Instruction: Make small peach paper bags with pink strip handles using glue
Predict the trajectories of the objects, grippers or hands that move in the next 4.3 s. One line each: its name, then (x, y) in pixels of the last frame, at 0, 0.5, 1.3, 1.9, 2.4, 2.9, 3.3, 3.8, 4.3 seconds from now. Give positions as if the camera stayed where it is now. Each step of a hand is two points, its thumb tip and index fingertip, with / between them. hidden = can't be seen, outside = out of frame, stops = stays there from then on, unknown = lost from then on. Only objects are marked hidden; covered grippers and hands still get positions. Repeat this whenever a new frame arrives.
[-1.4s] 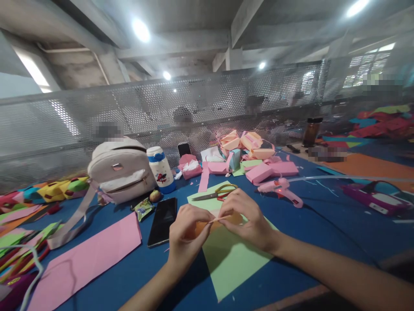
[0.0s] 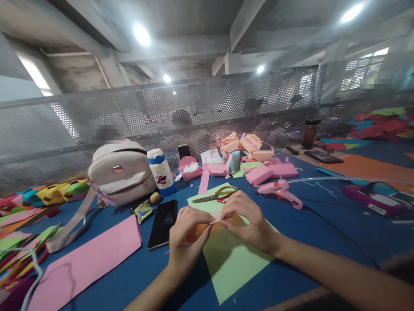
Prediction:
left hand: (211, 223)/(214, 226) (211, 223)/(215, 226) (212, 222)/(215, 226) (213, 224)/(215, 226) (213, 223)/(216, 226) (211, 221)/(214, 224) (209, 220)/(212, 222) (206, 217)/(209, 220) (203, 216)/(207, 217)
right hand: (219, 220)/(223, 222) (219, 221)/(221, 222) (218, 222)/(219, 223) (218, 224)/(219, 223) (218, 221)/(219, 223) (219, 219)/(222, 220) (222, 217)/(223, 218) (224, 210)/(227, 213) (225, 208)/(227, 210)

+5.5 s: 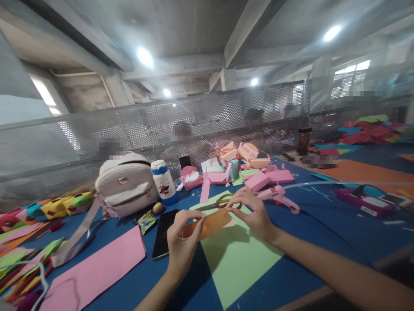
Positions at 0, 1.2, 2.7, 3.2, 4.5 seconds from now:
left hand: (202, 218)/(204, 220) (199, 216)/(201, 218) (215, 226)/(218, 227) stops
right hand: (227, 207)/(229, 210) (230, 198)/(232, 204) (219, 227)/(218, 226) (218, 227)/(217, 227) (221, 221)/(221, 223)

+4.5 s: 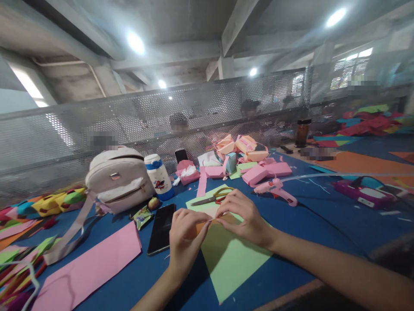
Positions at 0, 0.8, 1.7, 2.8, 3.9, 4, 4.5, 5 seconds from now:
small peach paper bag: (204, 227) (204, 229) (204, 225) (199, 213) (198, 211) stops
left hand: (209, 220)/(211, 222) (210, 222)/(213, 224) (208, 220)/(210, 222) (191, 208)/(192, 209) (189, 206)/(189, 206) stops
right hand: (216, 217)/(217, 218) (213, 222)/(215, 223) (217, 214)/(219, 217) (226, 190)/(225, 192) (224, 195)/(226, 195) (224, 194)/(225, 194) (225, 190)/(222, 193) (223, 196)/(223, 194)

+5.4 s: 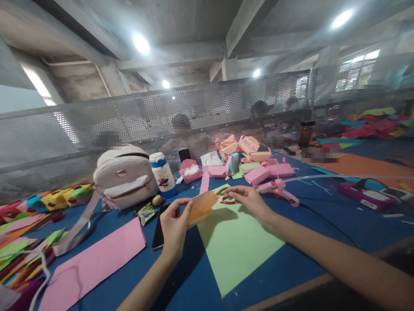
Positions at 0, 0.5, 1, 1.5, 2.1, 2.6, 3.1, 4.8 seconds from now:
small peach paper bag: (201, 207) (201, 207) (201, 207) (200, 210) (206, 212) (204, 214) (205, 213) (240, 227)
left hand: (192, 201)/(192, 202) (192, 201)/(192, 202) (191, 201)/(192, 202) (187, 197)/(185, 198) (196, 199)/(196, 195) (192, 200)/(195, 197) (193, 199)/(194, 195) (231, 200)/(226, 208)
right hand: (227, 193)/(224, 192) (228, 195)/(226, 195) (234, 194)/(239, 202) (224, 199)/(222, 200) (219, 212)/(226, 215) (213, 232)/(224, 235) unknown

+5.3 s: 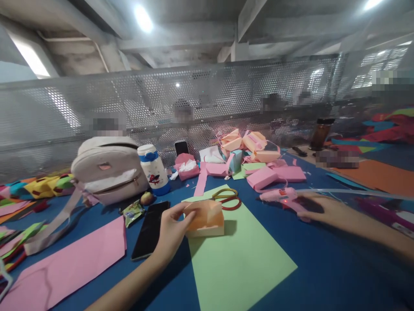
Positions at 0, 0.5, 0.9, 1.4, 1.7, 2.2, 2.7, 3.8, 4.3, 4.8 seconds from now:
small peach paper bag: (206, 219) (206, 217) (203, 219) (198, 226) stops
pink hot glue gun: (286, 199) (286, 197) (266, 194) (247, 206) (251, 212) (251, 214) (252, 215) (252, 223) (252, 228) (253, 227)
left hand: (197, 210)/(199, 211) (209, 219)/(203, 197) (205, 211)/(202, 210) (195, 218)/(197, 220) (194, 220)/(197, 222) (191, 218)/(195, 219) stops
right hand: (296, 212)/(291, 200) (283, 206)/(282, 210) (263, 206)/(259, 211) (247, 217)/(241, 227) (252, 224)/(245, 231) (248, 222)/(248, 229) (249, 223)/(243, 225) (249, 234)/(239, 226) (249, 241)/(236, 227) (251, 237)/(240, 230)

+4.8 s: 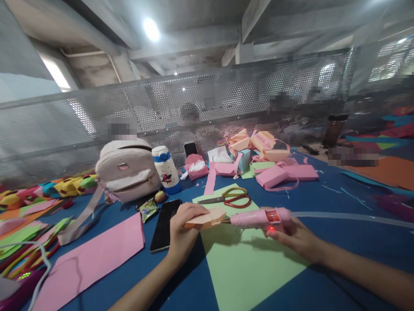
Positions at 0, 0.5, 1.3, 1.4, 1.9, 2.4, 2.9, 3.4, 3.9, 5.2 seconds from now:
pink hot glue gun: (265, 219) (264, 215) (264, 212) (264, 212) (264, 209) (266, 208) (266, 216) (267, 216) (265, 215) (263, 217)
right hand: (263, 231)/(252, 225) (262, 225)/(260, 230) (262, 221)/(253, 222) (262, 221)/(252, 222) (262, 218)/(258, 222) (264, 217)/(263, 222) (263, 228)/(260, 231) (264, 228)/(262, 234) (264, 225)/(263, 232) (263, 229)/(260, 235)

